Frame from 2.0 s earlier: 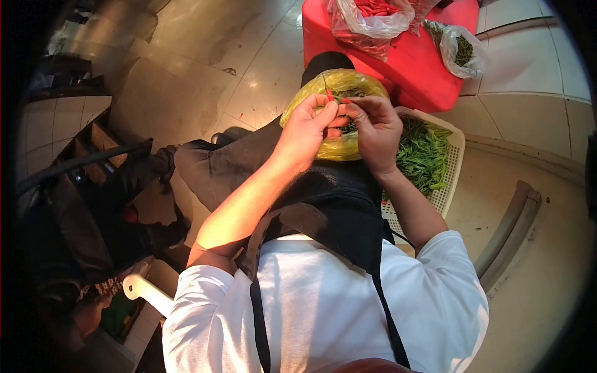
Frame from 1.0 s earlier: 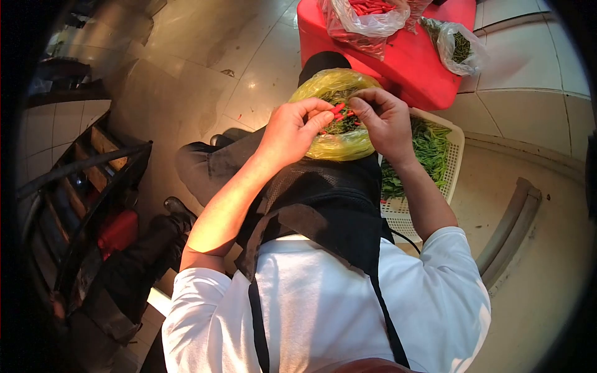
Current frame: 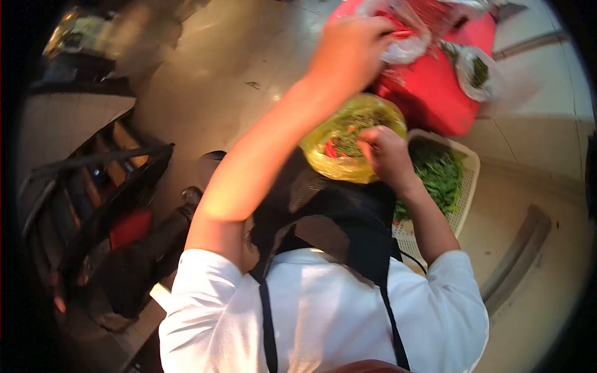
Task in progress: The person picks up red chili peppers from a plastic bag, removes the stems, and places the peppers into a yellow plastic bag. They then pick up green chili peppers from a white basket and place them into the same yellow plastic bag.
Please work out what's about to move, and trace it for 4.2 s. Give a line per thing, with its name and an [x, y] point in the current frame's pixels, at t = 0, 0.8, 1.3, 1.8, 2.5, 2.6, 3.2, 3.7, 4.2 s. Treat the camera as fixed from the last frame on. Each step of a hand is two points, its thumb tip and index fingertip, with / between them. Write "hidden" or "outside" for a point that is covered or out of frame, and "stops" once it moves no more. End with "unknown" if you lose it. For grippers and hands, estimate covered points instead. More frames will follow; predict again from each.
red chili pepper: [330, 149] [330, 149] [336, 143] [353, 137] [359, 130] [355, 130] [354, 131] [351, 126] [337, 121]
left hand: [398, 42]/[387, 26] [325, 145]/[300, 118] [327, 144]/[333, 137] [326, 148]/[325, 135] [354, 135]/[353, 125] [357, 132]/[357, 126] [348, 132]/[344, 123] [345, 129]/[345, 122] [337, 129]/[335, 119]
right hand: [363, 143]/[364, 137] [358, 147]/[355, 141] [330, 155]/[336, 133] [354, 142]/[354, 129] [367, 135]/[368, 122] [366, 135]/[366, 123] [364, 135]/[368, 131] [377, 130]/[377, 127] [347, 145]/[351, 133]

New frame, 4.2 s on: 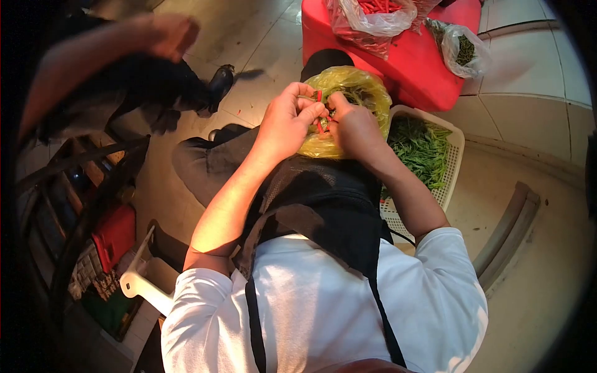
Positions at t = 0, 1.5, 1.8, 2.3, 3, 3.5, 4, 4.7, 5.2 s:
red chili pepper: hidden hidden hidden hidden [319, 124] [319, 124] [342, 112] [340, 113] [376, 25]
left hand: [320, 104]/[316, 94] [332, 108]/[322, 83] [337, 121]/[330, 92] [331, 129]/[324, 93] [382, 11]/[377, 3] [327, 90]/[310, 57] [300, 112]/[287, 86] [336, 118]/[334, 110] [378, 38]/[361, 31]
right hand: [329, 121]/[333, 109] [344, 111]/[341, 107] [348, 115]/[344, 116] [345, 120]/[341, 112] [344, 120]/[342, 106] [341, 122]/[344, 114] [349, 123]/[354, 110] [347, 111]/[346, 108] [335, 125]/[342, 120]

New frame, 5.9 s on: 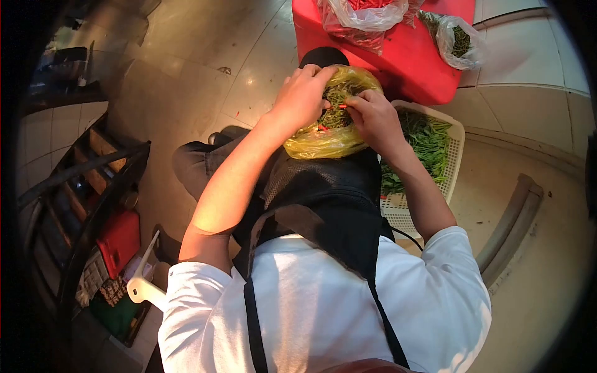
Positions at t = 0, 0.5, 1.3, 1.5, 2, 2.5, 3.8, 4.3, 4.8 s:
red chili pepper: [343, 106] [336, 109] [321, 133] [322, 130] [318, 128] [303, 125] [314, 104] [288, 99] [290, 106]
left hand: [325, 103]/[333, 69] [325, 103]/[329, 78] [314, 141]/[310, 132] [313, 141]/[305, 132] [324, 139]/[315, 124] [302, 117]/[304, 113] [310, 101]/[319, 102] [282, 91]/[290, 85] [302, 108]/[304, 102]
right hand: [353, 111]/[352, 104] [349, 110]/[351, 103] [333, 135]/[334, 132] [334, 137]/[337, 131] [332, 139]/[339, 130] [339, 134]/[339, 120] [339, 112]/[345, 110] [318, 128]/[320, 120] [324, 118]/[326, 110]

